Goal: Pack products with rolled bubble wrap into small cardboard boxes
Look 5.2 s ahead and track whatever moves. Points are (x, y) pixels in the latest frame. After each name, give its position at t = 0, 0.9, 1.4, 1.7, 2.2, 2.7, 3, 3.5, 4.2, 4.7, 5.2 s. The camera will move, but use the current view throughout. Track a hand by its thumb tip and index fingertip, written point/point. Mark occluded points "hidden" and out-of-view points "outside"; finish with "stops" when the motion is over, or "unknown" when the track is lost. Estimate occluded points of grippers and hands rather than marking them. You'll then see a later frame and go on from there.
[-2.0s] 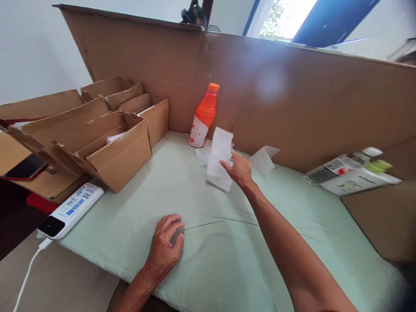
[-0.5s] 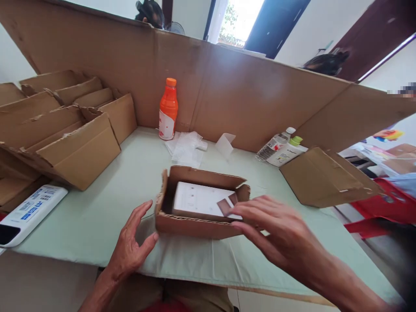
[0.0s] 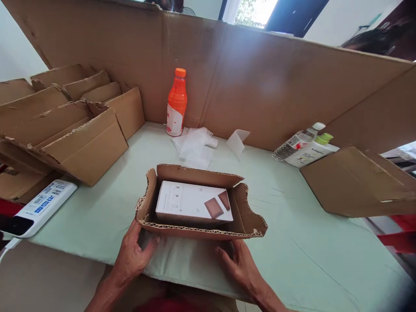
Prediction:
cardboard box holding a white carton: (197, 206) (187, 212) (178, 212) (177, 181) (174, 181) (174, 181) (173, 177) stops
bubble wrap sheet: (196, 154) (196, 154) (196, 154) (196, 154) (198, 145) (228, 162) (232, 220) (231, 223) (227, 227) (229, 236) (225, 240)
left hand: (156, 234)/(151, 213) (149, 236)/(148, 230) (146, 235)/(137, 223) (155, 201)/(144, 194) (155, 197)/(145, 192) (153, 198)/(140, 188) (179, 251)/(181, 237) (212, 251)/(226, 244) (209, 241)/(207, 225) (216, 245)/(202, 222) (209, 259)/(216, 237)
right hand: (219, 248)/(216, 235) (214, 294)/(201, 220) (241, 233)/(226, 218) (220, 209)/(207, 199) (196, 159)/(193, 158) (241, 169)/(234, 168) (236, 244)/(229, 245) (237, 252)/(233, 237) (230, 246)/(224, 239) (242, 251)/(237, 244) (230, 228)/(230, 218)

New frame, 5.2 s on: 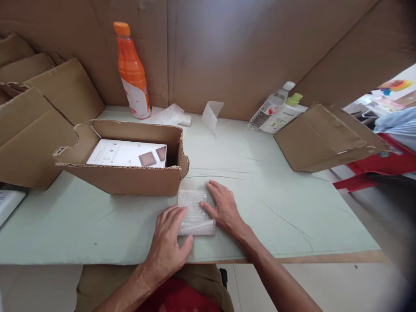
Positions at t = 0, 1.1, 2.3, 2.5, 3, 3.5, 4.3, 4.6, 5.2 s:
bubble wrap sheet: (196, 213) (200, 163) (201, 172) (201, 192) (203, 196) (204, 196) (204, 200) (205, 197) (204, 203)
left hand: (183, 234)/(188, 213) (190, 219)/(198, 208) (188, 203)/(193, 206) (186, 228)/(192, 234) (187, 236)/(195, 239) (188, 230)/(195, 234) (189, 228)/(199, 218) (192, 214)/(197, 206) (191, 211)/(190, 200)
right hand: (204, 201)/(204, 192) (210, 157)/(208, 161) (198, 178)/(194, 176) (197, 198)/(192, 199) (196, 213)/(192, 212) (197, 219)/(191, 218) (209, 224)/(200, 219) (209, 225)/(203, 217) (207, 224)/(201, 215)

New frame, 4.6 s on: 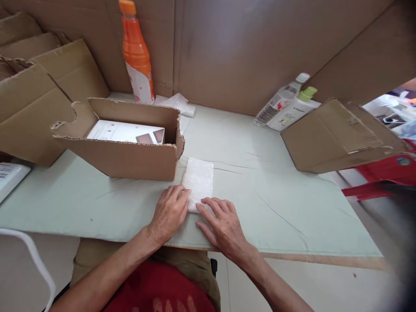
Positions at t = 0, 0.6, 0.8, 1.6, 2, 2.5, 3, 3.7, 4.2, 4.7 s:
cardboard box holding a white carton: (124, 141) (124, 141) (124, 141) (124, 141) (124, 141) (124, 141) (124, 141) (124, 141) (155, 143) (79, 145)
bubble wrap sheet: (198, 184) (198, 189) (199, 188) (184, 195) (190, 200) (238, 140) (191, 136) (92, 58) stops
left hand: (185, 201)/(191, 194) (184, 198)/(185, 187) (183, 204)/(179, 189) (173, 203)/(176, 192) (176, 213)/(176, 196) (144, 195)/(148, 178) (142, 188)/(148, 183) (107, 184)/(108, 175) (125, 178)/(117, 163) (92, 202)/(64, 186)
right hand: (201, 213)/(196, 204) (199, 212)/(194, 203) (200, 204)/(196, 198) (172, 219)/(177, 199) (189, 199)/(185, 193) (208, 140)/(217, 125) (179, 125)/(183, 127) (176, 124)/(175, 123) (185, 160)/(190, 161) (131, 139)/(131, 128)

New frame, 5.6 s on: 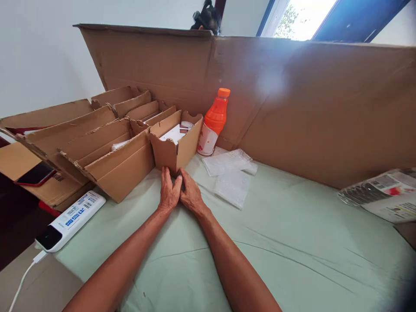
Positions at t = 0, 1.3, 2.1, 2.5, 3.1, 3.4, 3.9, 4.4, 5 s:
cardboard box holding purple-edged tissue packs: (408, 234) (408, 234) (408, 234) (408, 234) outside outside outside (248, 252) (189, 222)
bubble wrap sheet: (233, 187) (233, 187) (241, 186) (257, 200) (311, 231) (311, 231) (311, 231) (311, 231) (256, 193)
left hand: (179, 177)/(170, 166) (171, 167)/(170, 161) (173, 172)/(173, 166) (174, 181)/(174, 176) (190, 198)/(186, 187) (218, 310)/(231, 277) outside/(249, 278) (211, 279)/(193, 242) (169, 246)/(157, 227)
right hand: (178, 187)/(179, 170) (173, 175)/(177, 163) (212, 177)/(211, 177) (255, 225)/(251, 213) outside outside unknown

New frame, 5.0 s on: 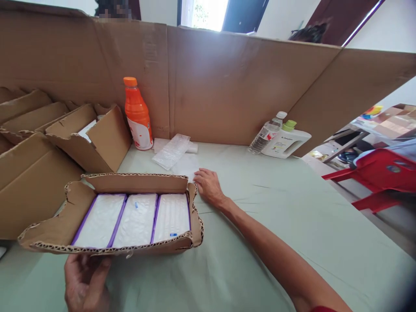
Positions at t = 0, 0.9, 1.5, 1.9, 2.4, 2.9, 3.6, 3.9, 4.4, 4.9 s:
cardboard box holding purple-edged tissue packs: (124, 217) (168, 186) (173, 187) stops
bubble wrap sheet: (187, 166) (238, 207) (235, 206) (230, 263) (163, 295) (167, 289) (142, 301) (150, 276) (154, 271) (154, 292)
left hand: (105, 250)/(89, 238) (142, 223)/(131, 206) (168, 288)/(172, 267) (167, 309)/(170, 257) (124, 275)/(129, 240) (144, 297)/(153, 274) (131, 280)/(136, 243) (124, 280)/(125, 248) (115, 280)/(115, 247) (125, 304)/(134, 292)
right hand: (198, 182)/(192, 182) (202, 220)/(198, 201) (243, 189)/(244, 189) (221, 283)/(220, 269) (213, 281)/(207, 266) (224, 274)/(221, 266) outside/(144, 271) (181, 270)/(175, 261) (183, 254)/(181, 231) (191, 280)/(178, 267)

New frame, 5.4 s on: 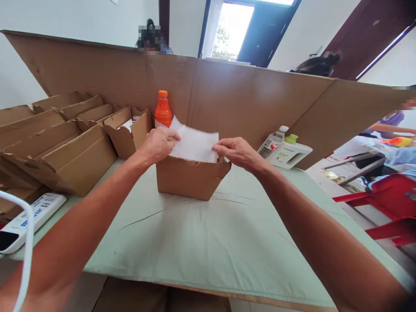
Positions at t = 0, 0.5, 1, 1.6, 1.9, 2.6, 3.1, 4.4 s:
cardboard box holding purple-edged tissue packs: (190, 173) (190, 173) (190, 173) (148, 176) (103, 171) (90, 163) stops
bubble wrap sheet: (194, 144) (196, 158) (77, 159) stops
left hand: (171, 143)/(180, 141) (183, 150)/(171, 161) (160, 172)/(152, 157) (132, 211)/(113, 197) (105, 210)/(77, 198) (118, 224)/(112, 208) (119, 225)/(122, 213) (120, 225)/(124, 214)
right hand: (215, 147)/(214, 155) (208, 158)/(211, 163) (231, 181)/(234, 173) (169, 180)/(175, 170) (131, 188)/(136, 168) (121, 253)/(120, 228) (128, 277)/(128, 249) (135, 272)/(131, 249)

